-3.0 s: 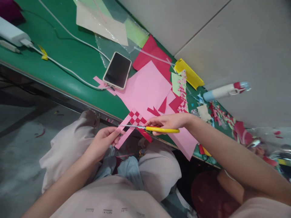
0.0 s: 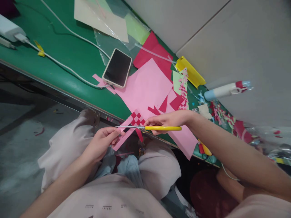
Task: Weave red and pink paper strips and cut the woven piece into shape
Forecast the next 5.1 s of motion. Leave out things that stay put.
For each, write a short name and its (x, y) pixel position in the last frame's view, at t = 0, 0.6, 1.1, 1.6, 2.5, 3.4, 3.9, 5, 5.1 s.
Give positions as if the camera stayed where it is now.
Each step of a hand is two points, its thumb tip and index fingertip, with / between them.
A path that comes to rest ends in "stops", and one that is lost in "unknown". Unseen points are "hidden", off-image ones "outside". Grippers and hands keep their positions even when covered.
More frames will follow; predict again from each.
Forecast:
scissors with yellow and red handles: (152, 128) (149, 128) (149, 126) (157, 121) (183, 139) (175, 146) (180, 115) (196, 111) (193, 111)
red and pink woven paper piece: (136, 119) (136, 120) (137, 118) (142, 122) (146, 122) (144, 129) (158, 123) (173, 115) (179, 118)
left hand: (124, 130)/(124, 135) (123, 130)/(125, 135) (123, 128)/(125, 134) (113, 125)/(114, 126) (125, 122)/(123, 124) (135, 141)/(130, 134) (144, 136)/(138, 128) (162, 129)/(151, 122) (166, 130)/(153, 122)
right hand: (154, 139)/(146, 133) (151, 139)/(145, 134) (150, 134)/(145, 130) (158, 128)/(151, 125) (190, 151)/(172, 137) (165, 149)/(169, 137) (174, 122)/(182, 108) (189, 119)/(192, 104) (185, 121)/(187, 103)

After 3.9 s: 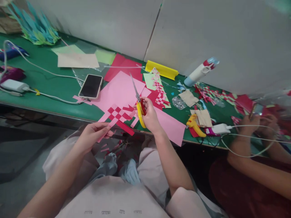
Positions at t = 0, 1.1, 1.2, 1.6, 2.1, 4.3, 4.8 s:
scissors with yellow and red handles: (139, 105) (151, 98) (144, 98) (142, 95) (133, 102) (145, 150) (139, 145)
red and pink woven paper piece: (116, 114) (125, 105) (127, 106) (128, 106) (119, 117) (116, 123) (115, 122)
left hand: (111, 128)/(112, 126) (120, 118)/(118, 116) (123, 118)/(120, 116) (118, 121)/(117, 117) (126, 126)/(120, 127) (110, 136)/(112, 136) (110, 137)/(109, 140)
right hand: (135, 111)/(139, 99) (145, 105)/(148, 94) (137, 107)/(140, 94) (136, 109)/(138, 93) (129, 117)/(128, 99) (143, 158)/(140, 146) (137, 153)/(134, 146)

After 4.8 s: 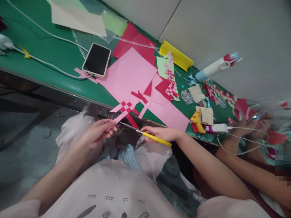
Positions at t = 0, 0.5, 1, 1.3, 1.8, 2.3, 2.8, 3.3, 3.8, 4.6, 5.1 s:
scissors with yellow and red handles: (146, 134) (145, 126) (142, 125) (141, 124) (139, 124) (139, 124) (138, 125) (138, 124) (139, 125) (137, 124) (137, 123)
left hand: (117, 122)/(115, 126) (118, 122)/(113, 127) (118, 122)/(116, 126) (118, 121)/(116, 127) (118, 122)/(118, 126) (118, 122)/(118, 126) (118, 122)/(119, 126) (117, 122)/(119, 127) (117, 122)/(119, 127) (117, 123)/(120, 127) (120, 125)/(121, 129)
right hand: (145, 141)/(140, 134) (141, 132)/(139, 129) (138, 131)/(137, 128) (138, 131)/(136, 127) (136, 130)/(135, 127) (136, 130)/(135, 127) (135, 131)/(134, 128) (136, 131)/(134, 128) (138, 131)/(136, 128) (135, 130)/(134, 128) (135, 129)/(135, 125)

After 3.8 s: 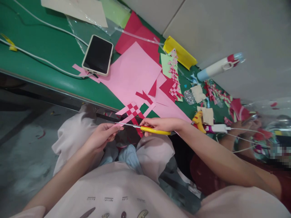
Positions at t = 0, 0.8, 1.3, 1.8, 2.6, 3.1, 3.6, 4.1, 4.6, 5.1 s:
scissors with yellow and red handles: (145, 128) (143, 128) (143, 126) (146, 128) (162, 137) (163, 146) (168, 139) (173, 123) (172, 119) (170, 119)
red and pink woven paper piece: (133, 110) (134, 111) (135, 109) (135, 109) (135, 109) (135, 110) (139, 111) (139, 115) (138, 117) (138, 120)
left hand: (122, 126)/(123, 130) (123, 127)/(124, 130) (125, 129)/(125, 132) (125, 136)/(126, 128) (134, 130)/(132, 122) (132, 116)/(127, 119) (134, 122)/(136, 121) (138, 124)/(141, 124) (138, 128)/(138, 128) (138, 127)/(139, 126)
right hand: (145, 136)/(142, 131) (142, 135)/(139, 131) (142, 133)/(140, 128) (147, 139)/(141, 129) (163, 147)/(153, 134) (161, 151)/(157, 140) (164, 141)/(159, 130) (169, 123)/(166, 113) (163, 123)/(164, 112) (160, 126)/(164, 113)

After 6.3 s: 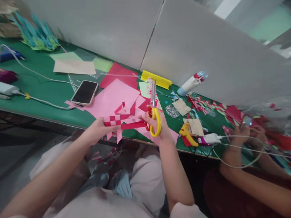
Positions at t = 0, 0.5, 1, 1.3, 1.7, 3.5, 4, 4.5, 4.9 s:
scissors with yellow and red handles: (153, 111) (146, 105) (162, 116) (140, 138) (126, 136) (124, 137) (145, 126) (132, 116) (124, 117)
red and pink woven paper piece: (113, 122) (114, 124) (115, 104) (112, 106) (109, 110) (112, 108) (100, 101) (105, 103) (108, 105)
left hand: (123, 127)/(120, 129) (122, 130)/(118, 131) (123, 107)/(121, 107) (119, 107)/(118, 107) (118, 111)/(117, 112) (116, 113)/(113, 116) (106, 105)/(101, 113) (109, 107)/(104, 116) (112, 109)/(109, 115)
right hand: (143, 115)/(149, 110) (136, 112)/(141, 106) (154, 118)/(157, 117) (136, 140)/(137, 135) (123, 140)/(124, 132) (119, 151)/(124, 133) (140, 133)/(148, 123) (133, 120)/(138, 114) (131, 109)/(133, 103)

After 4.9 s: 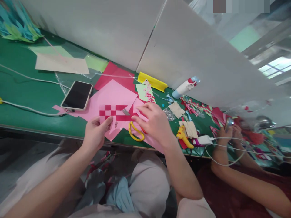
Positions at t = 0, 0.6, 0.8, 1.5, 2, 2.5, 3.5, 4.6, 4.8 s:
scissors with yellow and red handles: (134, 124) (134, 124) (134, 124) (134, 124) (134, 124) (134, 124) (134, 123) (133, 121) (125, 123)
red and pink woven paper piece: (108, 113) (110, 116) (109, 118) (109, 120) (109, 120) (109, 119) (104, 115) (88, 104) (86, 103)
left hand: (113, 117)/(110, 123) (117, 120)/(115, 122) (119, 123)/(115, 124) (120, 124)/(118, 123) (121, 124)/(119, 123) (121, 124)/(117, 125) (115, 118)/(112, 118) (103, 102)/(99, 101) (103, 101)/(98, 101)
right hand: (135, 117)/(135, 110) (119, 123)/(120, 120) (120, 125)/(121, 122) (127, 123)/(126, 124) (129, 120)/(131, 124) (132, 120)/(133, 122) (137, 131)/(139, 124) (129, 126)/(126, 116) (123, 127)/(120, 116)

